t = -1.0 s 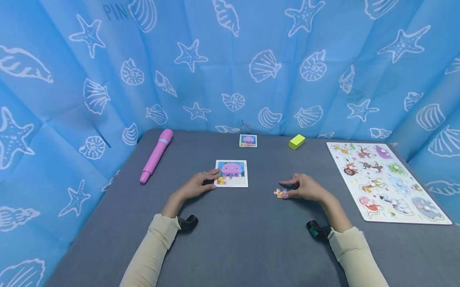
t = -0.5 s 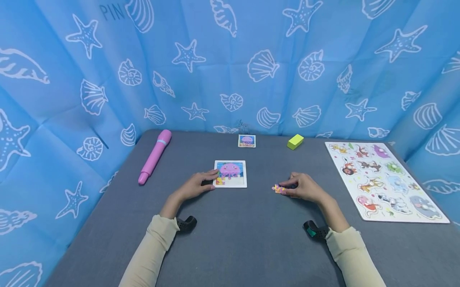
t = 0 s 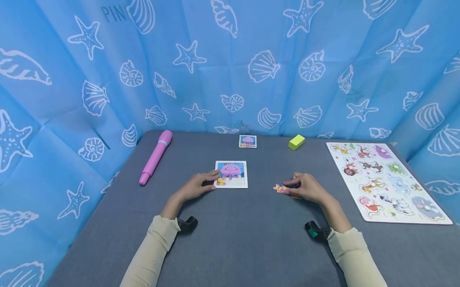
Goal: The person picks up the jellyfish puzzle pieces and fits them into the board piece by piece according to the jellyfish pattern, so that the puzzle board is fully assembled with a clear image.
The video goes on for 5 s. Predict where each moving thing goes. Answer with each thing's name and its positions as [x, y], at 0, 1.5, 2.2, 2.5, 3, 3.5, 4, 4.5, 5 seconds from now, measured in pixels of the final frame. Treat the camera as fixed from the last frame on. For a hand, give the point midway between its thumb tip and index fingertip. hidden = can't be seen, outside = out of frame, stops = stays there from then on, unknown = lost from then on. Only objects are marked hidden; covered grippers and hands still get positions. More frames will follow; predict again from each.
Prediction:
orange and pink jigsaw piece: [280, 188] [229, 181] stops
right hand: [287, 189] [237, 180] [232, 182] [232, 180] [242, 177] [274, 176] [303, 188] [303, 195] [303, 194]

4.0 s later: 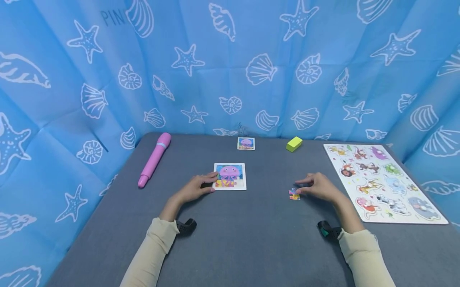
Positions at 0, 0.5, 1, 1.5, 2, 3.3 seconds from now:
blue and yellow jigsaw piece: [294, 195] [294, 194] [293, 193] [287, 188] [254, 180] [238, 183]
right hand: [300, 189] [301, 196] [301, 195] [295, 189] [263, 181] [241, 182]

